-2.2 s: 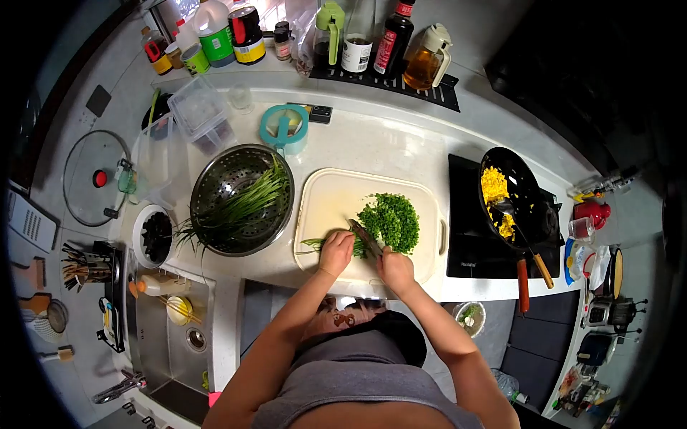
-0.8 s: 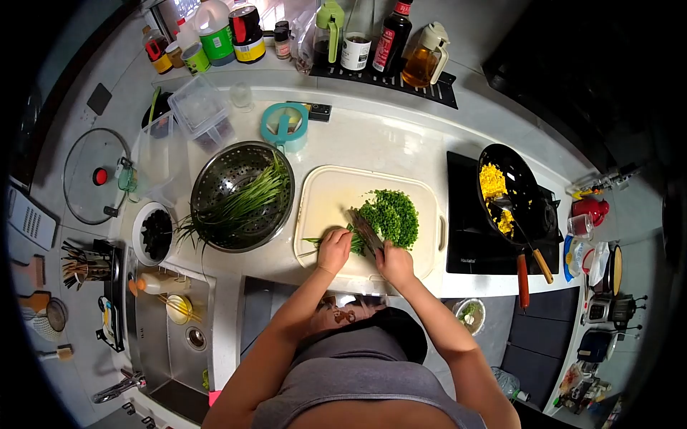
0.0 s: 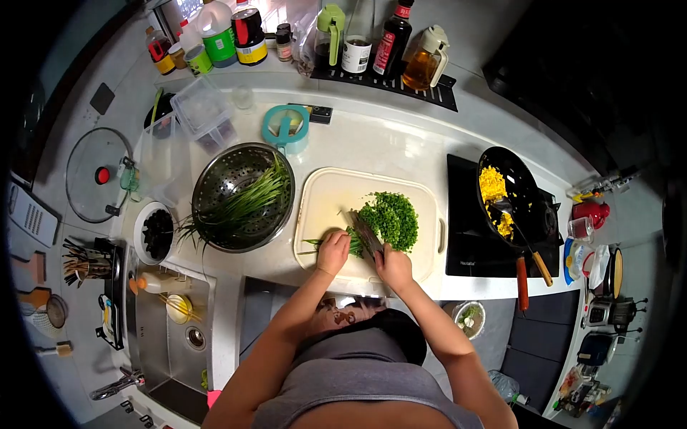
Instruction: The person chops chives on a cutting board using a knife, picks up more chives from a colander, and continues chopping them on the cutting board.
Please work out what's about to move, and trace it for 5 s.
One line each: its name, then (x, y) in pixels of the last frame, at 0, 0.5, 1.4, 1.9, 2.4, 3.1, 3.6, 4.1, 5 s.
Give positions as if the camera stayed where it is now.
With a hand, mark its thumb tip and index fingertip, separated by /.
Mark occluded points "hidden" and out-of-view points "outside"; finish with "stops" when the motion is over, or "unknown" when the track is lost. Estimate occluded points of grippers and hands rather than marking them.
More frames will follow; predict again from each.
kitchen knife with black handle: (368, 236) (358, 227) (355, 220) (359, 241) (360, 229) (354, 224) (384, 223) (367, 229) (362, 224)
small bunch of chive ends: (337, 243) (334, 243) (333, 245) (334, 247) (333, 248) (333, 247) (347, 232) (346, 235) (345, 228)
left hand: (349, 241)/(348, 239) (347, 240)/(348, 238) (344, 242)/(344, 239) (343, 242)/(343, 241) (342, 244)/(342, 242) (346, 248)/(343, 242) (357, 239)/(354, 229) (343, 245)/(339, 235) (330, 230)/(329, 228)
right hand: (378, 253)/(385, 253) (366, 246)/(373, 249) (364, 238)/(371, 241) (372, 258)/(379, 256) (369, 247)/(376, 247) (362, 242)/(369, 245) (389, 240)/(396, 244) (377, 248)/(384, 249) (370, 244)/(376, 244)

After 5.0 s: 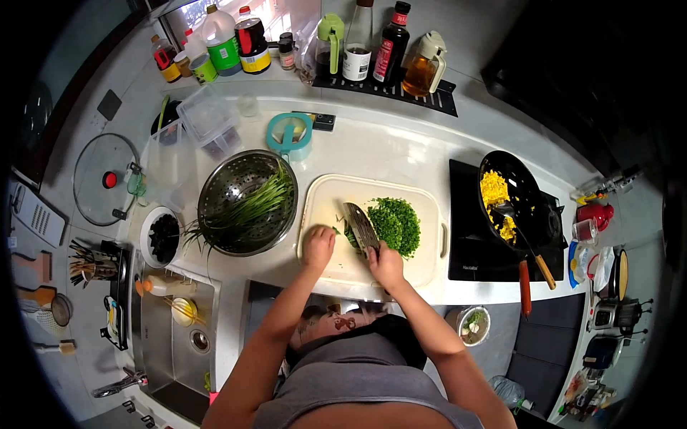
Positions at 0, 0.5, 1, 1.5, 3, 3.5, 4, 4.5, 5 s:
kitchen knife with black handle: (364, 230) (384, 236) (373, 235) (360, 224) (359, 235) (362, 234) (356, 225) (358, 240) (359, 232)
left hand: (332, 235)/(332, 233) (352, 236)/(352, 227) (355, 242)/(354, 236) (352, 240)/(352, 236) (349, 241)/(349, 239) (347, 243)/(346, 239) (347, 242)/(346, 240) stops
right hand: (372, 249)/(378, 248) (388, 254)/(396, 255) (381, 254)/(389, 255) (368, 242)/(375, 244) (368, 252)/(376, 254) (373, 251)/(379, 253) (364, 242)/(371, 245) (369, 256)/(376, 255) (369, 249)/(377, 250)

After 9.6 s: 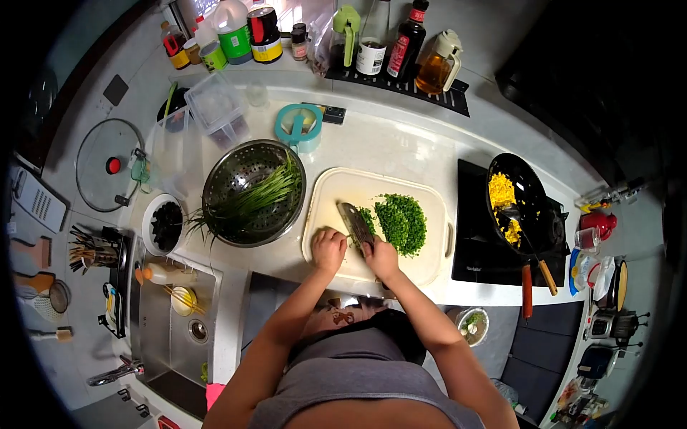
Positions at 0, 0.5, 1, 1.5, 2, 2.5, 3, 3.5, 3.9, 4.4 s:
kitchen knife with black handle: (357, 226) (371, 233) (359, 233) (363, 236) (372, 226) (375, 232) (364, 220) (407, 222) (402, 222) (391, 223)
left hand: (344, 240)/(343, 240) (351, 238)/(352, 234) (349, 237)/(349, 236) (345, 239)/(345, 239) (342, 242)/(345, 238) (334, 236)/(339, 230) (341, 239)/(346, 235) (351, 239)/(357, 237) (364, 244)/(368, 240) (362, 235)/(366, 231)
right hand: (365, 244)/(373, 244) (380, 254)/(388, 256) (368, 250)/(376, 251) (373, 253)/(380, 254) (377, 244)/(383, 246) (382, 249)/(388, 251) (370, 237)/(374, 238) (410, 240)/(415, 244) (407, 232)/(410, 237) (407, 234)/(413, 219)

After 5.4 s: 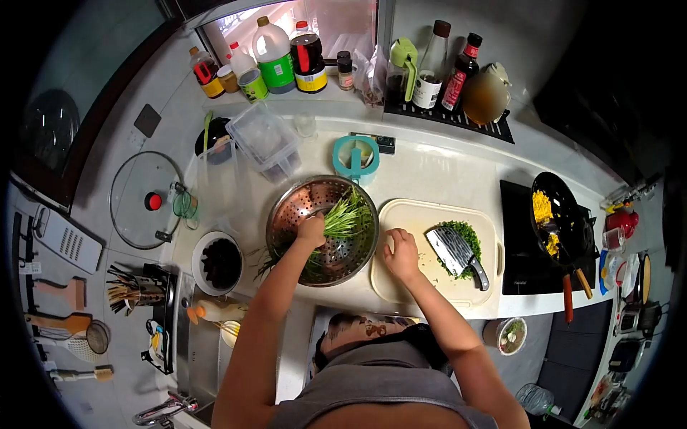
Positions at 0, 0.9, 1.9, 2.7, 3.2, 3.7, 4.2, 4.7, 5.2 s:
large bunch of long chives: (317, 231) (320, 232) (330, 223) (382, 245) (419, 262) (403, 269) (404, 257) (406, 262) (406, 266)
left hand: (320, 238)/(317, 222) (330, 239)/(333, 226) (346, 224)/(348, 214) (405, 249)/(406, 223) (429, 258)/(433, 246) (412, 266)/(414, 251) (414, 254)/(413, 237) (422, 266)/(420, 244) (439, 265)/(443, 247)
right hand: (388, 245)/(389, 233) (375, 209)/(383, 202) (385, 216)/(379, 212) (416, 226)/(410, 223) (458, 254)/(457, 248) (474, 269)/(478, 257) (456, 275)/(465, 261) (472, 282)/(481, 266) (460, 268)/(468, 262)

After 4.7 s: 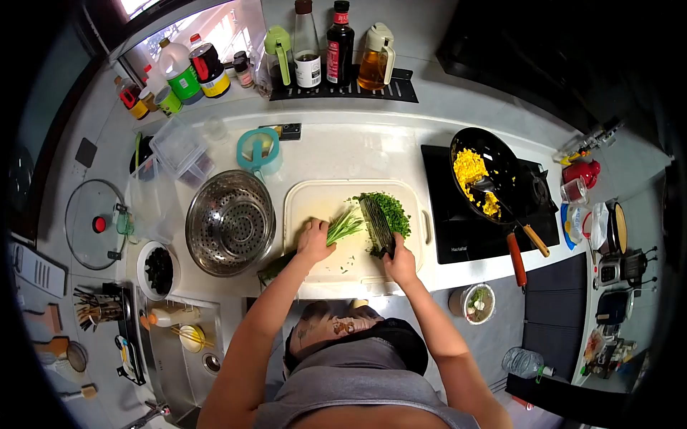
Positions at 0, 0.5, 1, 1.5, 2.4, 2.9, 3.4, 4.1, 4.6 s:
kitchen knife with black handle: (379, 226) (372, 223) (380, 225) (365, 221) (367, 219) (368, 217) (362, 226) (362, 233) (364, 222)
large bunch of long chives: (312, 243) (314, 247) (317, 257) (317, 258) (316, 254) (314, 259) (311, 258) stops
left hand: (332, 245)/(326, 223) (351, 242)/(351, 222) (353, 243)/(356, 234) (352, 244)/(356, 234) (324, 226)/(321, 225) (353, 239)/(352, 232) stops
right hand: (388, 255)/(396, 236) (372, 242)/(382, 235) (388, 243)/(397, 244) (374, 241)/(384, 240) (376, 238)/(384, 237) (378, 233)/(384, 232) (374, 245)/(379, 243) (377, 251)/(382, 248) (376, 242)/(382, 241)

